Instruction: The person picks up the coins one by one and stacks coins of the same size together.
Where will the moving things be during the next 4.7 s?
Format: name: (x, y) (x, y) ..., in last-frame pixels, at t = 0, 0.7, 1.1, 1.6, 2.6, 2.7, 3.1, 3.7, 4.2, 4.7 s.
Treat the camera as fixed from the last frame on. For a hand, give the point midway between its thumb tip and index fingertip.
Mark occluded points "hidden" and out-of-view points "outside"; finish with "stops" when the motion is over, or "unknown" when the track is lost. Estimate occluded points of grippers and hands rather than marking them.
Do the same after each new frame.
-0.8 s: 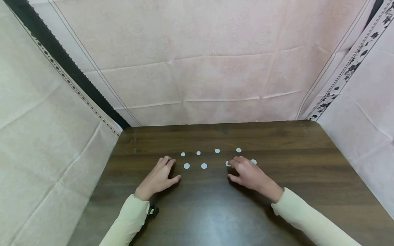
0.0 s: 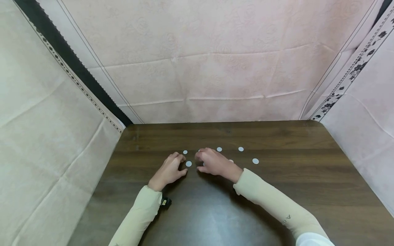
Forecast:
silver coin: (188, 164) (188, 164) (188, 164) (188, 164) (190, 167) (190, 169) (193, 175) stops
left hand: (185, 166) (186, 166) (186, 165) (186, 165) (188, 170) (188, 172) (190, 178) stops
right hand: (196, 165) (191, 164) (190, 165) (190, 166) (193, 170) (194, 171) (198, 177) (200, 175) (205, 166) (206, 165)

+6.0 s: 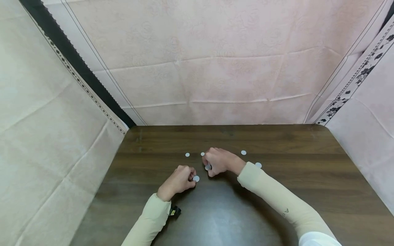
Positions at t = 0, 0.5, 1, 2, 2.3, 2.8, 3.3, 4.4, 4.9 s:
silver coin: (207, 167) (207, 170) (204, 174) (198, 177) stops
right hand: (208, 170) (206, 172) (204, 176) (199, 180) (200, 180) (200, 179) (201, 179) (198, 180) (199, 176)

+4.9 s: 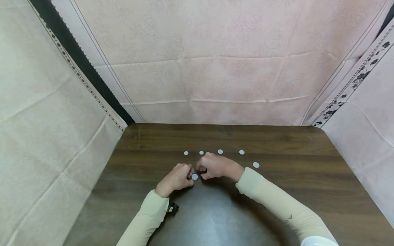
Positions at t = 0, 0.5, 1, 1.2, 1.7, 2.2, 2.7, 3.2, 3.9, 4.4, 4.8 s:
silver coin: (231, 165) (231, 165) (231, 165) (231, 165) (230, 164) (230, 165) (225, 166) (213, 172) (210, 176) stops
left hand: (190, 179) (191, 179) (191, 179) (191, 179) (191, 179) (191, 178) (191, 178) (191, 178) (191, 177) (193, 176) (199, 174)
right hand: (198, 174) (212, 166) (228, 163) (234, 162) (233, 165) (232, 166) (227, 166) (215, 172) (212, 175) stops

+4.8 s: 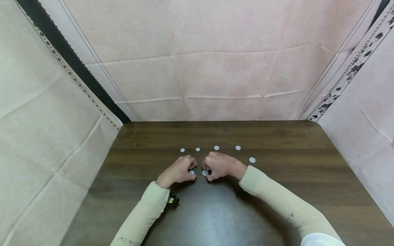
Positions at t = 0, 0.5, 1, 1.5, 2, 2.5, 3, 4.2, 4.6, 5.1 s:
silver coin: (252, 160) (252, 160) (252, 160) (252, 160) (252, 160) (252, 160) (252, 160) (249, 158) (244, 159) (236, 161)
left hand: (194, 171) (200, 173) stops
right hand: (205, 173) (206, 173) (207, 174) (210, 174) (227, 166) (244, 157) (251, 159) (250, 159) (244, 160) (235, 162)

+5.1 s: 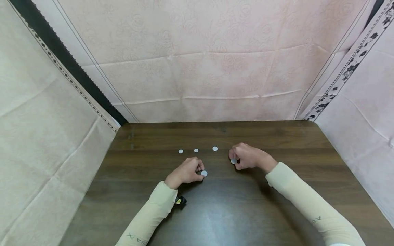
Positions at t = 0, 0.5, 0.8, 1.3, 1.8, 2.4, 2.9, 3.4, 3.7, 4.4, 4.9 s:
silver coin: (234, 161) (226, 163) (220, 165) (213, 169) (209, 172) (207, 173) stops
right hand: (233, 163) (224, 164) (219, 167) (213, 170) (208, 174) (207, 175) stops

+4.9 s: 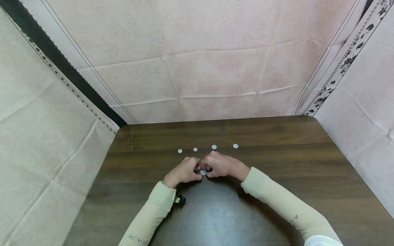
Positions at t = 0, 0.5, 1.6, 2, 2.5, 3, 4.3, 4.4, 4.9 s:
silver coin: (214, 147) (214, 147) (214, 147) (214, 147) (214, 147) (214, 147) (214, 161) (214, 163) (216, 169)
right hand: (203, 173) (203, 173) (213, 150) (215, 149) (214, 147) (215, 148) (213, 164) (214, 165) (216, 171)

